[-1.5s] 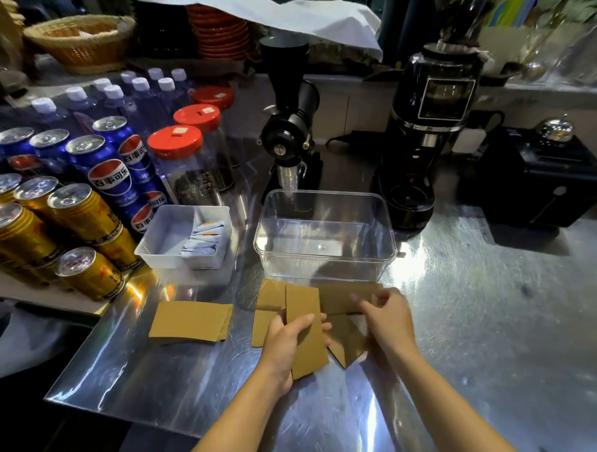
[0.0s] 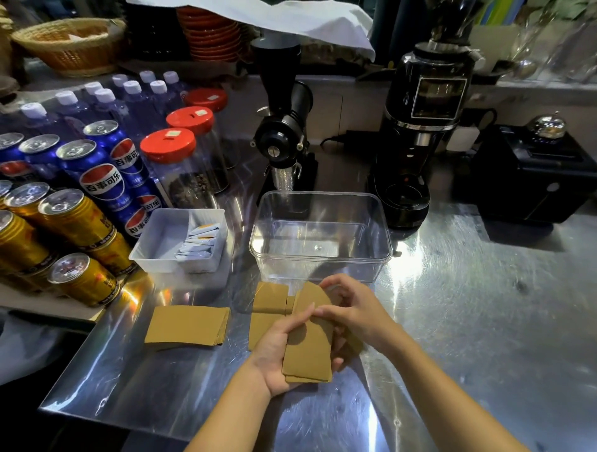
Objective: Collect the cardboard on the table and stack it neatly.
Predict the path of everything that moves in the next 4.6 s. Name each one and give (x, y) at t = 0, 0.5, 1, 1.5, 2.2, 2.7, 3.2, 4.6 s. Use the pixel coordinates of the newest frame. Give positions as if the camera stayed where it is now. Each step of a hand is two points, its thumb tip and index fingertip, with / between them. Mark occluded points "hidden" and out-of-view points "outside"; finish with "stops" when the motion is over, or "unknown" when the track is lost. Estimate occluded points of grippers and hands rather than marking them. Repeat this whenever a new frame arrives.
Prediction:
brown cardboard sleeve stack: (307, 354) (284, 338) (271, 339) (276, 343) (254, 335) (268, 338) (269, 348) (226, 352)
brown cardboard sleeve: hidden (322, 321) (330, 314) (281, 336) hidden hidden hidden hidden
brown cardboard sleeve: (264, 330) (264, 330) (264, 330) (285, 327) (310, 323) (312, 306) (273, 342) hidden
brown cardboard sleeve: (271, 298) (271, 298) (271, 298) (271, 298) (271, 298) (271, 298) (271, 298) (263, 307)
left hand: (322, 308)/(339, 319) (294, 310)/(292, 294) (264, 299)/(265, 290) (279, 306)/(287, 291) (245, 301)/(245, 286) (264, 302)/(260, 289) (272, 314)/(265, 291) (215, 315)/(219, 302)
right hand: (311, 311)/(315, 291) (311, 345)/(339, 311) (334, 308)/(346, 298) (286, 325)/(297, 321) (296, 341)/(329, 303) (316, 307)/(326, 292) (281, 332)/(287, 324) (269, 334)/(283, 313)

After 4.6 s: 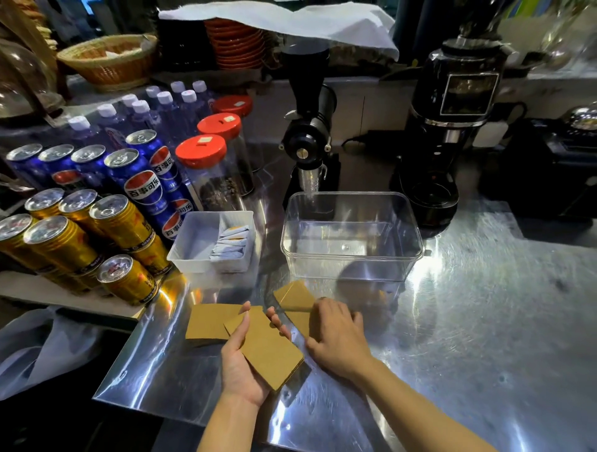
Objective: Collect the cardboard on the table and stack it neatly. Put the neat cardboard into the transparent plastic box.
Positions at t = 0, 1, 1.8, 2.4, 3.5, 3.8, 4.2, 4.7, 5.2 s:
brown cardboard sleeve stack: (265, 348) (284, 352) (311, 371) (339, 325) (346, 340) (341, 343) (339, 345) (340, 343) (239, 315)
brown cardboard sleeve: (298, 305) (301, 327) hidden hidden hidden hidden hidden hidden hidden
left hand: (253, 312)/(255, 299) (283, 310)/(287, 299) (341, 368)/(330, 315) (321, 336)/(324, 322) (325, 319)/(333, 326) (329, 334)/(324, 334) (313, 353)/(314, 340) (307, 347)/(307, 331) (208, 305)/(204, 296)
right hand: (302, 331)/(314, 311) (327, 331)/(335, 325) (321, 344)/(301, 312) (363, 330)/(370, 317) (370, 316)/(363, 324) (371, 320)/(369, 341) (367, 322)/(365, 334) (375, 344)/(370, 334) (266, 318)/(270, 315)

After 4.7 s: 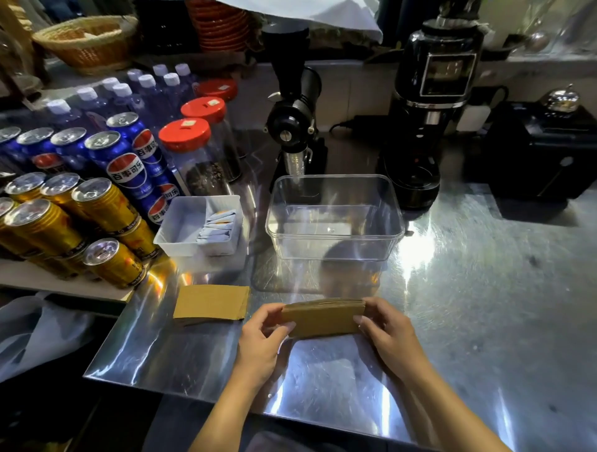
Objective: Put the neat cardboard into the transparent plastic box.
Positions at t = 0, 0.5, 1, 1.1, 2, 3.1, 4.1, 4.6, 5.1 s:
brown cardboard sleeve stack: (322, 318) (224, 295) (211, 299) (213, 300) (341, 291) (344, 295) (339, 299) (341, 297) (338, 275)
left hand: (290, 323)/(289, 307) (193, 285)/(190, 278) (203, 291)/(192, 301) (206, 298)/(192, 302) (336, 297)/(321, 268) (321, 268)/(314, 253) (329, 312)/(323, 287) (319, 310)/(318, 284) (316, 287)/(315, 257)
right hand: (355, 318)/(350, 308) (250, 296)/(254, 294) (218, 291)/(243, 296) (215, 299)/(238, 301) (346, 300)/(360, 273) (369, 277)/(363, 265) (356, 280)/(356, 277) (365, 310)/(365, 283) (366, 285)/(368, 262)

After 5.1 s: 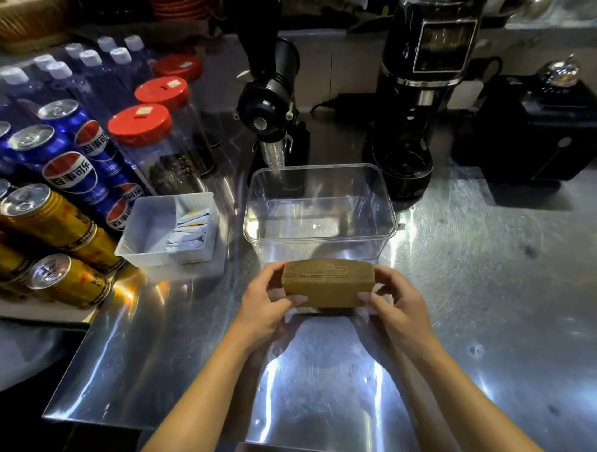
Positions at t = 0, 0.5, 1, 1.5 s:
brown cardboard sleeve stack: (328, 283) (310, 181) (311, 201) (310, 204)
left hand: (304, 297)/(302, 265) (288, 183)/(280, 166) (295, 198)/(281, 198) (294, 201)/(280, 200)
right hand: (359, 293)/(361, 268) (338, 178)/(340, 168) (331, 198)/(338, 197) (330, 200)/(340, 201)

